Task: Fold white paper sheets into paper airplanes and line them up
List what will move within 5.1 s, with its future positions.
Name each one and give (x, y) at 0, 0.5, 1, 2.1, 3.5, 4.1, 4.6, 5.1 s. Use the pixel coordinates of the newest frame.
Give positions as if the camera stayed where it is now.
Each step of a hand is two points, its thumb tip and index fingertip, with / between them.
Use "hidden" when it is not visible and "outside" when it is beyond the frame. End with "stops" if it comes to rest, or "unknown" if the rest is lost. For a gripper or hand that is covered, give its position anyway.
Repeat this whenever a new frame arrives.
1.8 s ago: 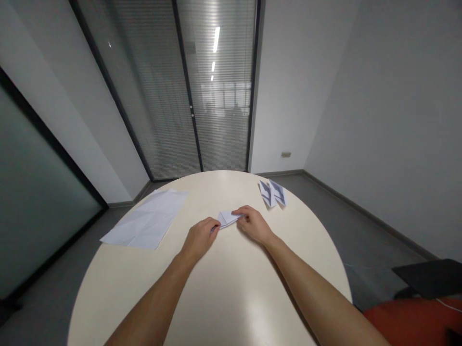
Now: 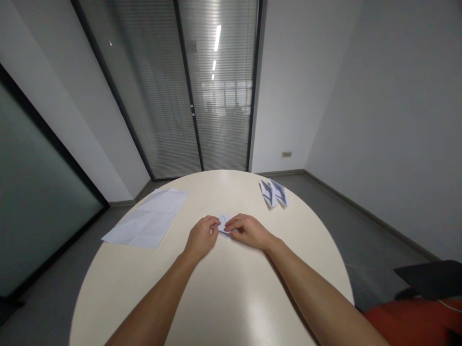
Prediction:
small folded white paper boat: (223, 227) (224, 229) (225, 228) (225, 229) (225, 222) (224, 217) (224, 219) (226, 224)
left hand: (215, 226)/(221, 224) (221, 229)/(224, 223) (223, 236)/(225, 224) (223, 236)/(225, 223) (219, 218)/(222, 220) (204, 212)/(204, 212) (200, 216)/(200, 217) (210, 224)/(213, 211)
right hand: (230, 232)/(223, 232) (228, 234)/(223, 225) (229, 238)/(224, 225) (229, 238)/(223, 224) (231, 217)/(229, 219) (242, 206)/(242, 207) (247, 208)/(242, 202) (242, 215)/(242, 213)

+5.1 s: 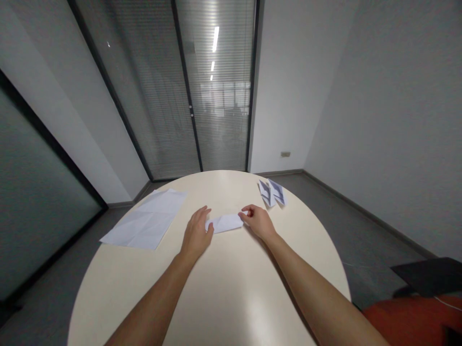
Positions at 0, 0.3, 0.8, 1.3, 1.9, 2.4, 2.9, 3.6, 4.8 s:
small folded white paper boat: (225, 223) (228, 223) (225, 226) (226, 225) (226, 225) (226, 224) (226, 223) (225, 220) (253, 190)
left hand: (209, 224)/(212, 211) (223, 232)/(227, 220) (223, 232)/(225, 220) (226, 236)/(224, 219) (222, 237)/(223, 219) (221, 230)/(219, 218) (218, 231)/(219, 219) (213, 221)/(216, 220) (211, 227)/(204, 213)
right hand: (241, 214)/(242, 212) (243, 214)/(243, 212) (230, 228)/(222, 226) (227, 234)/(227, 217) (230, 230)/(232, 216) (235, 225)/(233, 215) (235, 228)/(233, 215) (238, 218)/(235, 216) (251, 209)/(246, 198)

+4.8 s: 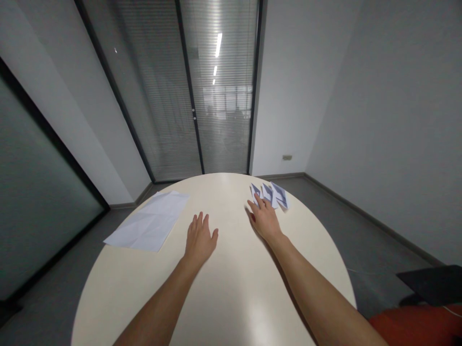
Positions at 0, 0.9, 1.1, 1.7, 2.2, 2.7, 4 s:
creased white paper sheet: (150, 221) (221, 240) (221, 248) (234, 258) (233, 257) (231, 253) (222, 222)
left hand: (214, 229)/(207, 215) (242, 248)/(251, 249) (230, 240)/(235, 232) (228, 241)/(230, 224) (227, 239)/(225, 222) (220, 229)/(213, 217) (217, 229)/(217, 219)
right hand: (253, 212)/(248, 201) (238, 223)/(232, 216) (237, 228)/(231, 221) (230, 237)/(224, 220) (236, 229)/(234, 216) (229, 243)/(226, 223) (228, 241)/(225, 222)

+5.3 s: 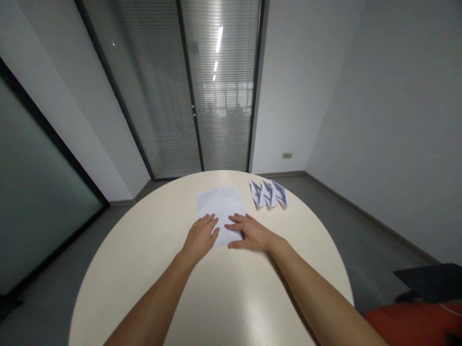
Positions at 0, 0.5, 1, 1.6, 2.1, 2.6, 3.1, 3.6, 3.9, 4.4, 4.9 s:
left hand: (218, 228)/(219, 219) (218, 229)/(221, 224) (222, 240)/(225, 232) (213, 224)/(213, 226) (205, 214)/(205, 215) (198, 209)/(197, 209) (198, 215)/(194, 208) (196, 216)/(195, 211) (200, 219)/(197, 215) (199, 221)/(197, 221) (195, 225)/(191, 213)
right hand: (229, 250)/(224, 226) (230, 247)/(227, 235) (233, 234)/(230, 236) (239, 221)/(239, 221) (241, 214)/(243, 203) (243, 212)/(244, 200) (245, 211)/(246, 200) (245, 212)/(246, 201) (246, 212)/(245, 200) (245, 212)/(244, 202) (244, 213)/(242, 206)

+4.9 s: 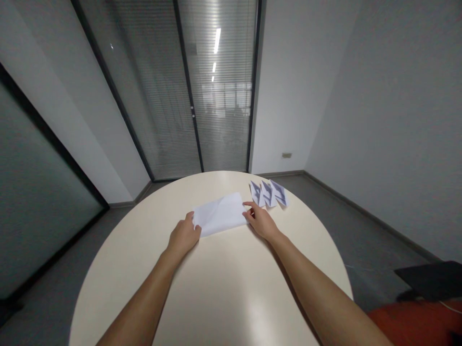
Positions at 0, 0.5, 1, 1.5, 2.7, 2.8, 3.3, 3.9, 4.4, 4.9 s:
creased white paper sheet: (219, 214) (220, 222) (224, 228) (228, 230) (225, 218) (225, 218) (222, 222) (225, 221) stops
left hand: (196, 225)/(192, 213) (211, 224)/(209, 212) (224, 235)/(221, 220) (223, 233)/(220, 219) (222, 228)/(218, 217) stops
right hand: (245, 213)/(243, 206) (244, 218)/(240, 211) (232, 226)/(227, 214) (234, 228)/(235, 213) (229, 227)/(230, 213) (229, 228)/(229, 214) (225, 236)/(223, 219) (227, 229)/(228, 215) (227, 239)/(230, 217) (231, 244)/(231, 219)

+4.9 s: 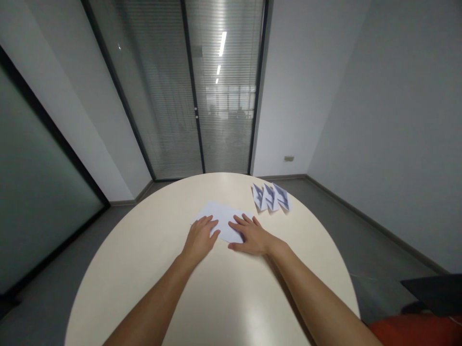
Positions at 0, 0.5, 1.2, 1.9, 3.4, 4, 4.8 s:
left hand: (218, 230)/(218, 222) (223, 240)/(226, 233) (222, 235)/(223, 237) (216, 232)/(219, 230) (227, 241)/(236, 239) (226, 240)/(234, 238) (224, 238)/(227, 237)
right hand: (228, 249)/(229, 222) (229, 246)/(228, 226) (231, 234)/(235, 238) (238, 226)/(233, 216) (234, 230)/(237, 216) (238, 226)/(236, 215) (230, 236)/(229, 221)

